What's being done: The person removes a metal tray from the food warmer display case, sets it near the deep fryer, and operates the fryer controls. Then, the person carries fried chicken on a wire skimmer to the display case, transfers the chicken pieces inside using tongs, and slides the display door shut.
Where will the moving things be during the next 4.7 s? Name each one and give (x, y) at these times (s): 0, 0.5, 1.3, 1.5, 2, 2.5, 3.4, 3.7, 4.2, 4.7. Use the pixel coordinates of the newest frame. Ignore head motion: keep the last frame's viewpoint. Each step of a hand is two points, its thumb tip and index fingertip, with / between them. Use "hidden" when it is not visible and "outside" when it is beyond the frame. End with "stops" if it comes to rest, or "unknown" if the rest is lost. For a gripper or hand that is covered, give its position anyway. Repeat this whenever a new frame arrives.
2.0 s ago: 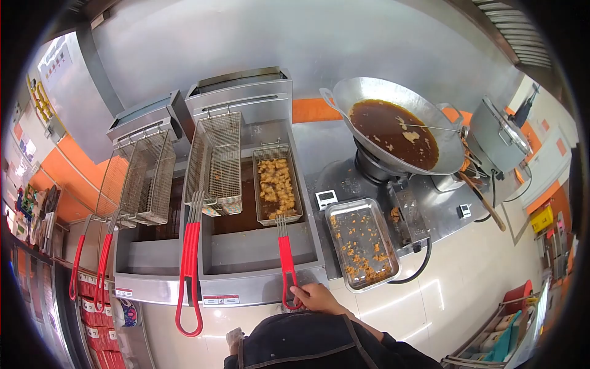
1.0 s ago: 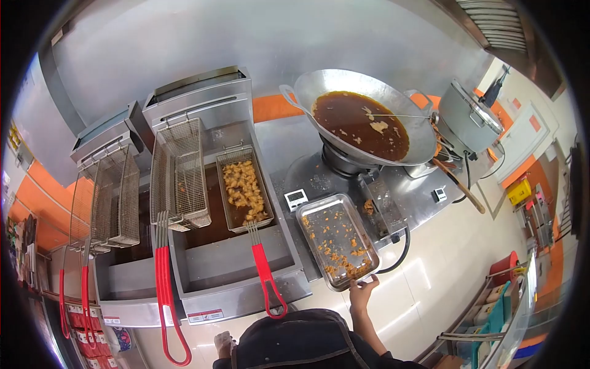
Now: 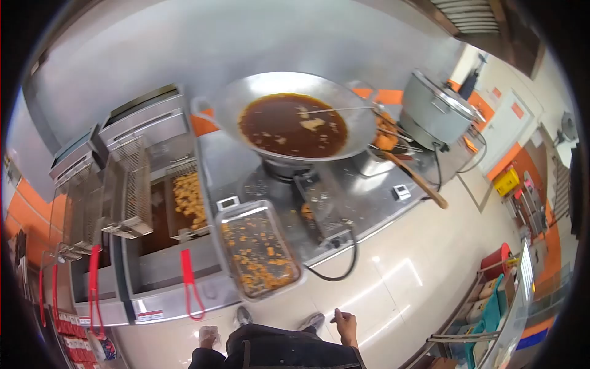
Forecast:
left hand: (217, 332)/(216, 332) (291, 302)/(288, 302) (343, 301)/(340, 305) (357, 303)/(355, 307) (378, 299)/(377, 304) (387, 291)/(386, 295) (383, 292)/(381, 294) (383, 292)/(381, 294) (385, 290)/(383, 291) (389, 287)/(388, 289)
right hand: (335, 313)/(334, 316) (414, 306)/(412, 311) (422, 231)/(419, 227) (423, 209)/(421, 207) (421, 179)/(418, 182) (431, 166)/(418, 165) (420, 185)/(409, 191) (429, 179)/(421, 181) (407, 134)/(406, 125) (405, 124)/(406, 118)

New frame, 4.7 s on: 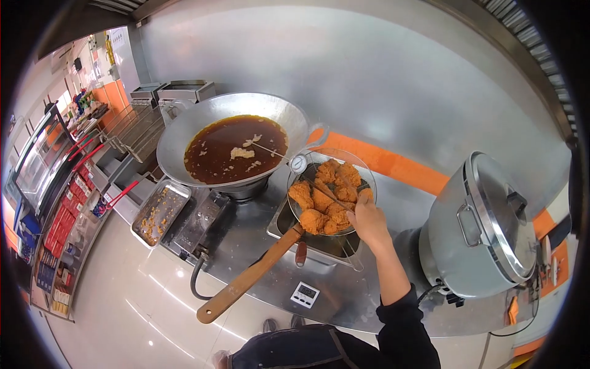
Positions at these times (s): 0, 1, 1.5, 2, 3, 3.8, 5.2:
perforated metal tongs: (336, 197) (215, 290) (83, 180) (61, 175) (66, 179) (88, 347) (297, 260)
left hand: (228, 351)/(227, 352) outside (119, 333)/(120, 333) (112, 344)/(111, 343) (79, 228)/(81, 230) (127, 284)/(131, 293) (197, 312)/(217, 322)
right hand: (349, 214)/(363, 207) (164, 310)/(173, 293) (66, 213)/(75, 201) (51, 202)/(57, 188) (56, 195)/(58, 198) (85, 322)/(88, 327) (246, 273)/(249, 260)

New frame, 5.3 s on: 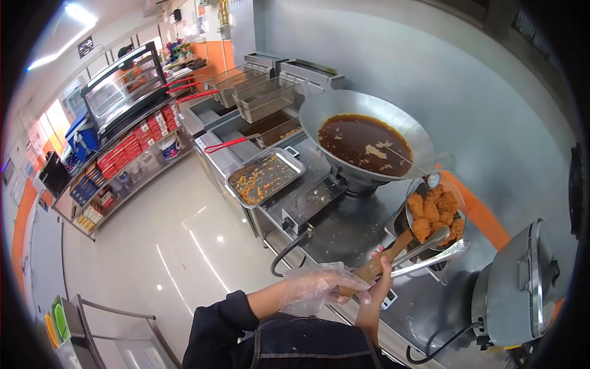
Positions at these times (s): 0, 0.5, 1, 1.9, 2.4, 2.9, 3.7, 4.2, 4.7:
perforated metal tongs: (424, 256) (424, 256) (437, 241) (438, 225) hidden hidden (309, 205) hidden hidden
left hand: (360, 290)/(371, 288) (353, 298)/(364, 298) (353, 279)/(363, 290) (246, 288)/(258, 288) unknown
right hand: (385, 258)/(383, 249) (383, 266)/(384, 255) (410, 274)/(411, 275) (430, 256)/(453, 252) unknown

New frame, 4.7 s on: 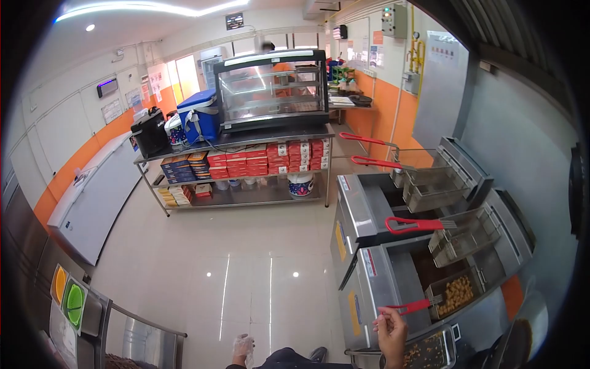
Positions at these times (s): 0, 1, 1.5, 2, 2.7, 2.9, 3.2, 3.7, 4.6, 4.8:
left hand: (249, 338)/(248, 337) (247, 318)/(247, 311) (243, 338)/(239, 338) (205, 320)/(204, 324) (184, 249)/(184, 253) (184, 237)/(183, 241) (182, 210)/(175, 212) (182, 191)/(181, 193) (190, 183)/(190, 184) (199, 174)/(202, 171)
right hand: (381, 317)/(380, 311) (362, 286)/(365, 279) (336, 277)/(338, 269) (253, 267)/(256, 265) (251, 248)/(255, 251) (239, 216)/(241, 218) (237, 198)/(239, 199) (239, 200)/(241, 201) (229, 195)/(230, 199) (230, 198)/(232, 202)

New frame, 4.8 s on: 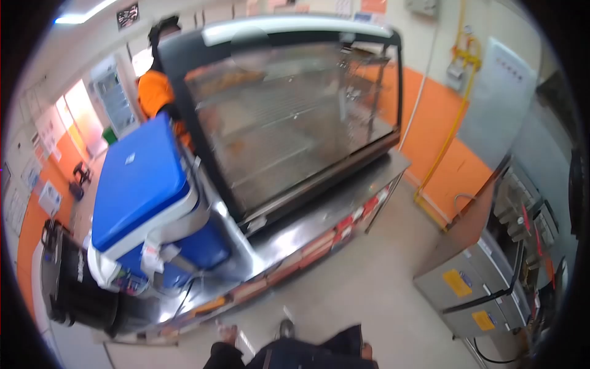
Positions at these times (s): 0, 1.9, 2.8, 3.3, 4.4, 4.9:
red-handled fry basket with fried bites: (541, 281) (541, 281) (549, 270) (556, 265) (553, 266) (550, 267)
left hand: (234, 326)/(234, 317) (480, 348)/(481, 346) (460, 329)/(458, 329) (465, 323)/(464, 324) outside unknown
right hand: (360, 341)/(361, 340) outside (546, 294)/(545, 295) unknown

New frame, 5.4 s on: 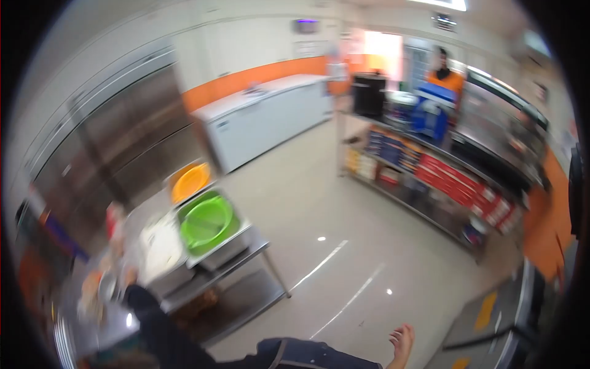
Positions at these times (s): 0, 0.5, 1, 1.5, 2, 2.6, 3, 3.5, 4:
left hand: (133, 266)/(130, 264) (198, 233)/(193, 230) outside unknown
right hand: (404, 328)/(404, 327) outside outside unknown

